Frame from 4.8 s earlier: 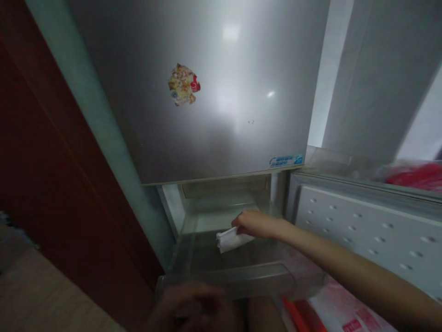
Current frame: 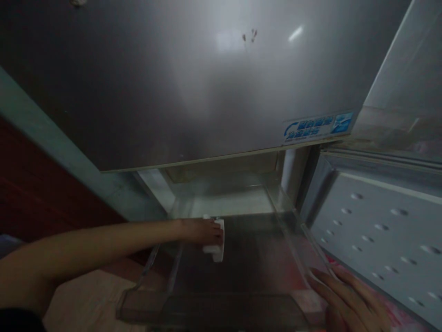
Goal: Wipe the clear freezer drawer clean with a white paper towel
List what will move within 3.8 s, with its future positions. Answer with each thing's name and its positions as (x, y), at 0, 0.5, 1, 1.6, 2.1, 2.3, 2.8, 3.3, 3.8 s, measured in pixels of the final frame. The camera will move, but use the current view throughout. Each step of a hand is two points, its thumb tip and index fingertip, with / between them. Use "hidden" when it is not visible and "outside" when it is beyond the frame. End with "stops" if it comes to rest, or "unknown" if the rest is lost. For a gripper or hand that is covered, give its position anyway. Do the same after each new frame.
white paper towel: (215, 238) (218, 231) (217, 212) (215, 239) (218, 204) (218, 223) (216, 258) (220, 226) (222, 203)
left hand: (210, 244)/(217, 248) (213, 239)/(217, 242) (213, 216)/(218, 217) (211, 247)/(216, 251) (216, 207)/(219, 209) (214, 225)/(220, 229) (211, 267)/(217, 272) unknown

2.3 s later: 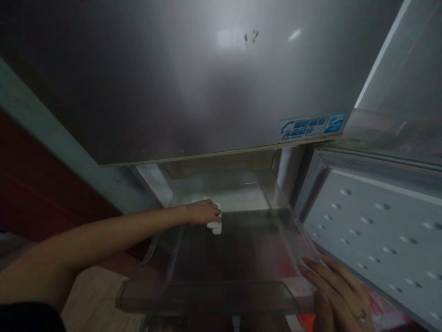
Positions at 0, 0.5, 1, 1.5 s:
white paper towel: (215, 219) (213, 252) (217, 221) (220, 200)
left hand: (211, 221)/(217, 224) (208, 260)/(214, 265) unknown

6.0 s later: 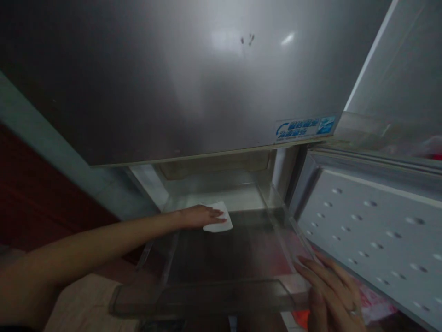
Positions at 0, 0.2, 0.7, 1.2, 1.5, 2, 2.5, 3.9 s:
white paper towel: hidden (214, 249) (220, 218) (222, 237) (223, 255) (223, 206) (222, 211) hidden

